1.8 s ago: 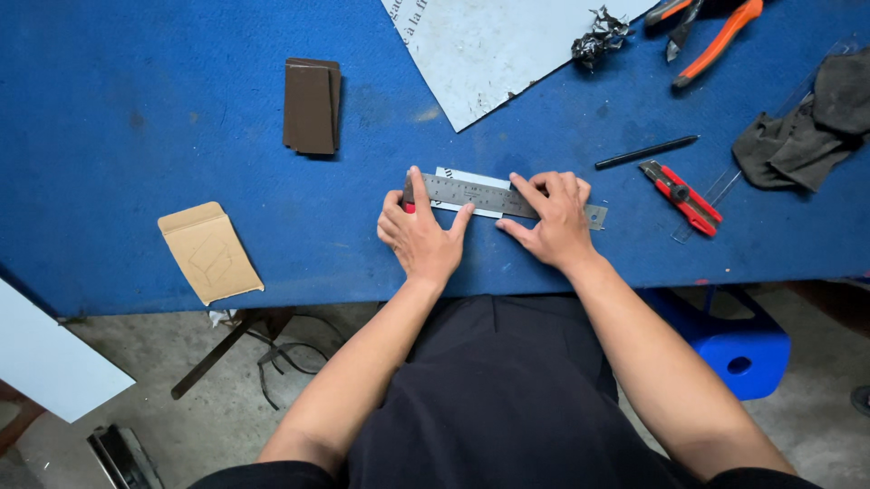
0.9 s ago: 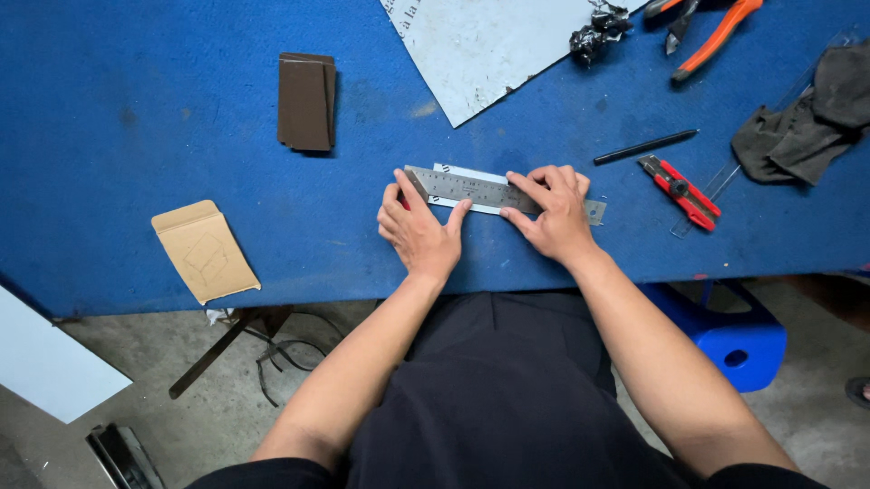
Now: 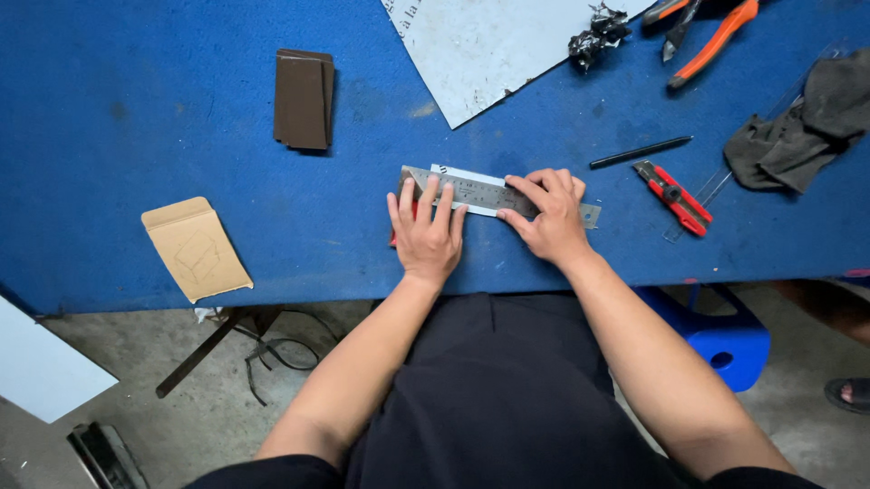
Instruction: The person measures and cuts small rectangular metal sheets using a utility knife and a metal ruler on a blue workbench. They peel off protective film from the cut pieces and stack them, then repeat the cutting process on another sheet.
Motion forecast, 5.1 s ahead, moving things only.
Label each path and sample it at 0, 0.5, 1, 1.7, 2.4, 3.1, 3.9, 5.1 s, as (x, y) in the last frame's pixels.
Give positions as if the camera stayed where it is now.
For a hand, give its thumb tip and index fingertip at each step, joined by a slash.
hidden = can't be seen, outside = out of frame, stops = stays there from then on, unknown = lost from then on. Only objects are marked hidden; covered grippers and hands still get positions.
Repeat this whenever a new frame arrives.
steel try square with red handle: (474, 194) (474, 194) (478, 198) (482, 197) (437, 181) (430, 180) (479, 194) (482, 193)
small rectangular brown metal sheet: (468, 179) (466, 181) (466, 181) (463, 182) (434, 194) (435, 196) (462, 179) (467, 178)
red utility knife: (674, 198) (674, 198) (674, 198) (535, 204) (446, 183) (444, 186) (491, 202) (521, 214)
left hand: (468, 207)/(450, 189) (515, 218)/(449, 187) (498, 208)/(463, 189) (498, 209)/(464, 189) (491, 212)/(464, 188) (491, 212)/(463, 188) (498, 209)/(463, 187) (500, 209)/(463, 187)
right hand: (498, 213)/(509, 181) (525, 216)/(513, 194) (610, 206)/(607, 187) (540, 235)/(535, 198) (464, 197)/(472, 179) (464, 198)/(474, 183) (509, 209)/(518, 194) (539, 214)/(548, 200)

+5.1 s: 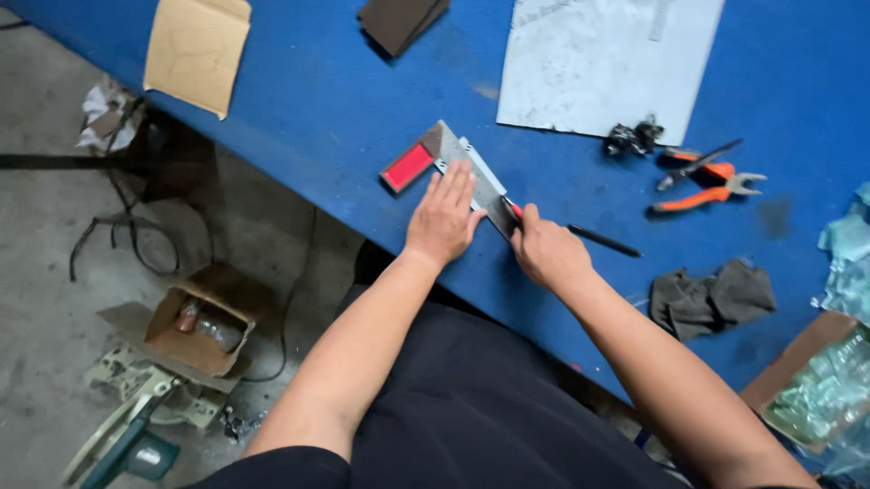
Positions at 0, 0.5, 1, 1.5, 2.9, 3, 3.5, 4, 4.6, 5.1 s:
steel try square with red handle: (483, 190) (472, 183) (454, 196) (430, 207) stops
small rectangular brown metal sheet: (480, 171) (471, 160) (465, 172) (470, 177) (478, 129) (480, 125) (481, 133) (479, 137) (475, 139) (482, 131)
red utility knife: (517, 212) (539, 221) (655, 237) stops
orange-handled pliers: (708, 183) (708, 183) (708, 183) (708, 183) (541, 193) (533, 194) (519, 194) (516, 196) (513, 187) (521, 183)
left hand: (488, 212)/(473, 175) (481, 203)/(465, 165) (403, 178)/(431, 153) (456, 161)/(439, 104) (484, 130)/(480, 127) (488, 126)/(482, 126) (486, 136)/(481, 129) (488, 141)/(481, 135) (479, 142)/(474, 132) (486, 135)/(481, 127)
right hand: (517, 233)/(528, 229) (527, 238)/(537, 229) (553, 218)/(577, 199) (476, 183)/(485, 185) (529, 231)/(550, 183) (529, 233)/(533, 183) (514, 228)/(513, 181) (511, 226)/(510, 179) (512, 207)/(509, 185) (518, 210)/(515, 175)

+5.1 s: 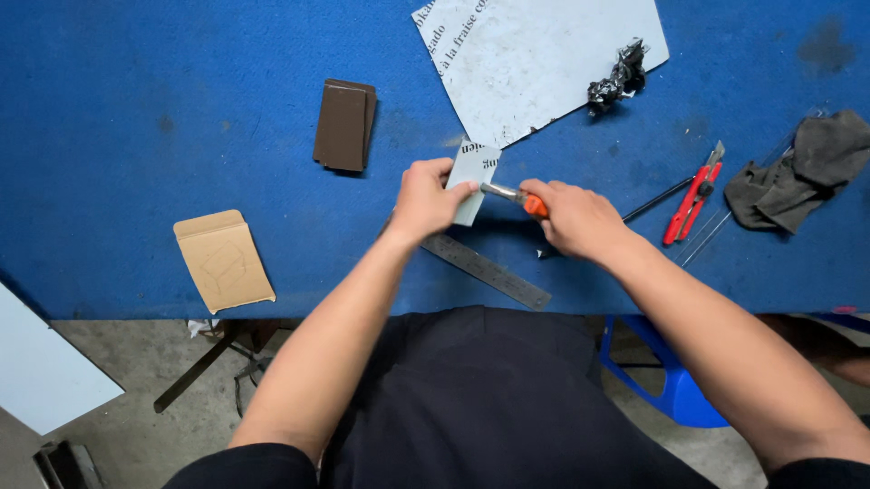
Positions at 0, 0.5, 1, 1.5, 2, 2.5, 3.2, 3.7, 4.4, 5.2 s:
small rectangular brown metal sheet: (470, 182) (472, 192) (475, 184) (476, 176) (464, 166) (470, 167) (499, 195) (502, 191) (502, 188) (493, 215)
orange-handled pliers: (533, 204) (543, 198) (545, 196) (545, 192) (524, 213) (517, 218) (591, 188) stops
left hand: (476, 184)/(468, 177) (473, 196)/(469, 188) (475, 187)/(471, 180) (477, 179)/(472, 167) (470, 162)/(464, 159) (470, 176)/(462, 159) (502, 182)/(502, 186) (496, 183)/(496, 198) (504, 183)/(504, 192) (519, 188)/(509, 208)
right hand: (545, 223)/(523, 193) (552, 221)/(530, 180) (552, 220)/(534, 181) (555, 216)/(540, 174) (541, 235)/(518, 198) (537, 241)/(518, 209) (512, 184)/(511, 180) (517, 184)/(521, 187) (523, 178)/(525, 184) (516, 198)/(510, 206)

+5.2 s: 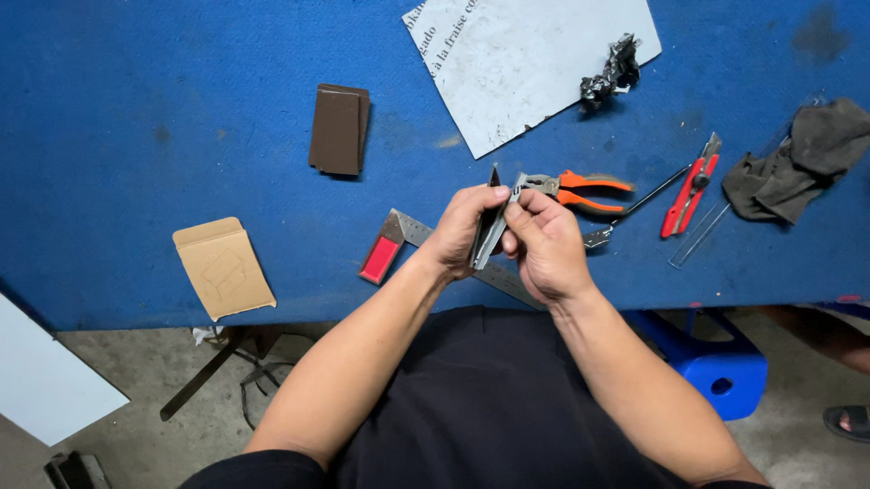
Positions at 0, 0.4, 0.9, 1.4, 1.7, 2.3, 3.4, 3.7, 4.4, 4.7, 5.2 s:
small rectangular brown metal sheet: (485, 217) (431, 218) (468, 219) (479, 212) (482, 196) (446, 219) (434, 188) (471, 217) (495, 235) (493, 237) (506, 246)
narrow white offcut strip: (500, 224) (638, 159) (620, 154) stops
torn black-and-white film scrap: hidden hidden hidden hidden hidden (453, 246) (575, 205) (650, 142) (522, 148) stops
left hand: (510, 190)/(501, 211) (432, 193)/(456, 225) (444, 188)/(504, 206) (468, 185)/(494, 205) (478, 174)/(499, 200) (438, 181)/(483, 212) (437, 166)/(445, 164) (470, 197)/(470, 187) (495, 232)/(512, 208) (494, 240)/(510, 216) (510, 255)/(533, 217)
right hand: (508, 200)/(503, 208) (642, 141)/(635, 143) (460, 221)/(484, 217) (486, 187)/(496, 216) (505, 191)/(505, 222) (473, 210)/(460, 187) (595, 188)/(579, 204) (661, 161)/(714, 130) (507, 208)/(500, 193) (507, 214)/(502, 212) (519, 219)/(525, 228)

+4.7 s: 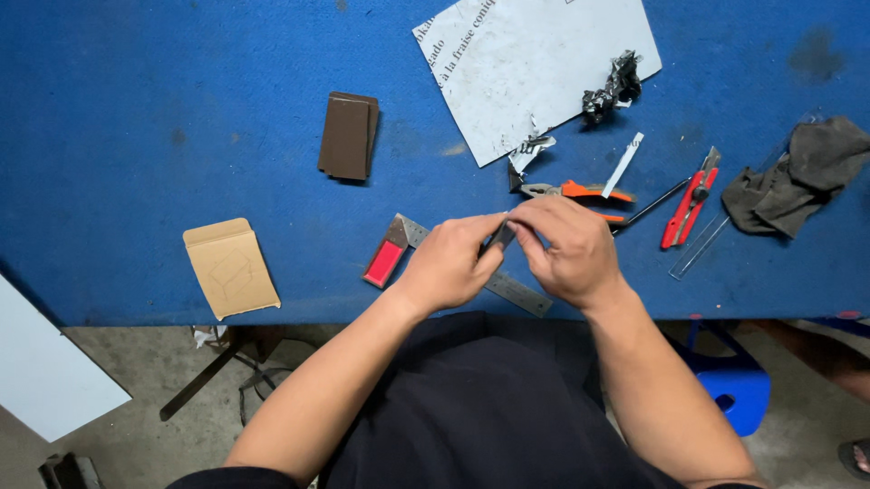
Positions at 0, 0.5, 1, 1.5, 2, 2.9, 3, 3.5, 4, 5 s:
small rectangular brown metal sheet: (498, 242) (510, 250) (502, 247) (493, 273) (490, 271) (472, 255) (477, 246) (431, 192) (272, 125) (366, 142)
black-and-white protective film piece: hidden hidden hidden hidden hidden hidden hidden (447, 257) (524, 270) (702, 117)
left hand: (499, 245)/(514, 222) (514, 258)/(536, 222) (504, 245)/(530, 216) (510, 250)/(527, 223) (512, 228)/(525, 226) (484, 207)/(502, 218) (487, 199)/(506, 191) (411, 158)/(432, 145) (285, 110)/(245, 97) (378, 163)/(349, 133)
right hand: (512, 220)/(506, 217) (523, 224)/(529, 233) (521, 217)/(515, 204) (514, 225)/(520, 230) (517, 250)/(521, 250) (488, 220)/(488, 215) (492, 224)/(493, 217) (458, 295)/(460, 288) (541, 268)/(549, 254) (701, 172)/(705, 170)

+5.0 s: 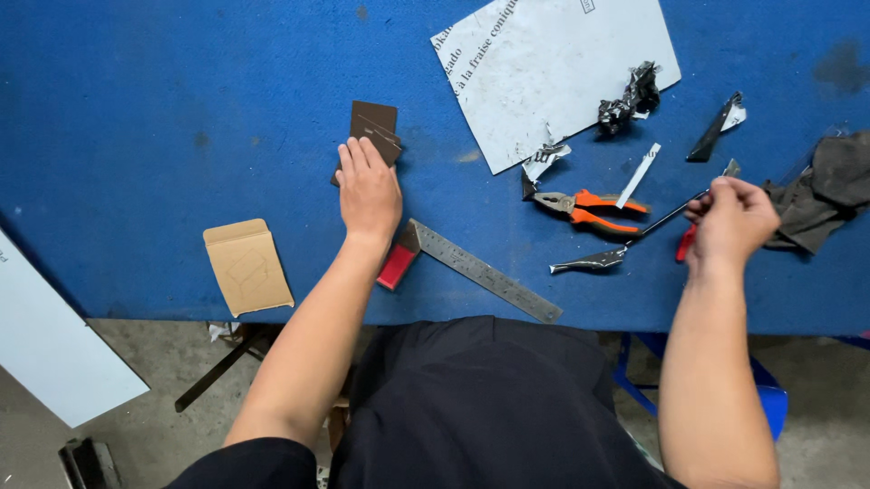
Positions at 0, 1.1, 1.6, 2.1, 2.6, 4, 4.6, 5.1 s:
stack of brown rectangular sheets: (371, 133) (370, 138) (465, 254) (470, 270) (484, 272) (492, 281) (336, 177) (331, 178)
left hand: (390, 168)/(362, 138) (388, 168)/(350, 124) (502, 229)/(512, 213) (502, 238)/(507, 233) (497, 241)/(514, 229) (509, 263)/(509, 240) (362, 176)/(322, 135) (350, 188)/(324, 157)
right hand: (716, 184)/(719, 182) (628, 201)/(631, 194) (446, 319)/(514, 182) (446, 342)/(493, 204) (462, 300)/(502, 209) (514, 245)/(525, 227) (524, 270)/(528, 246) (533, 270)/(533, 250)

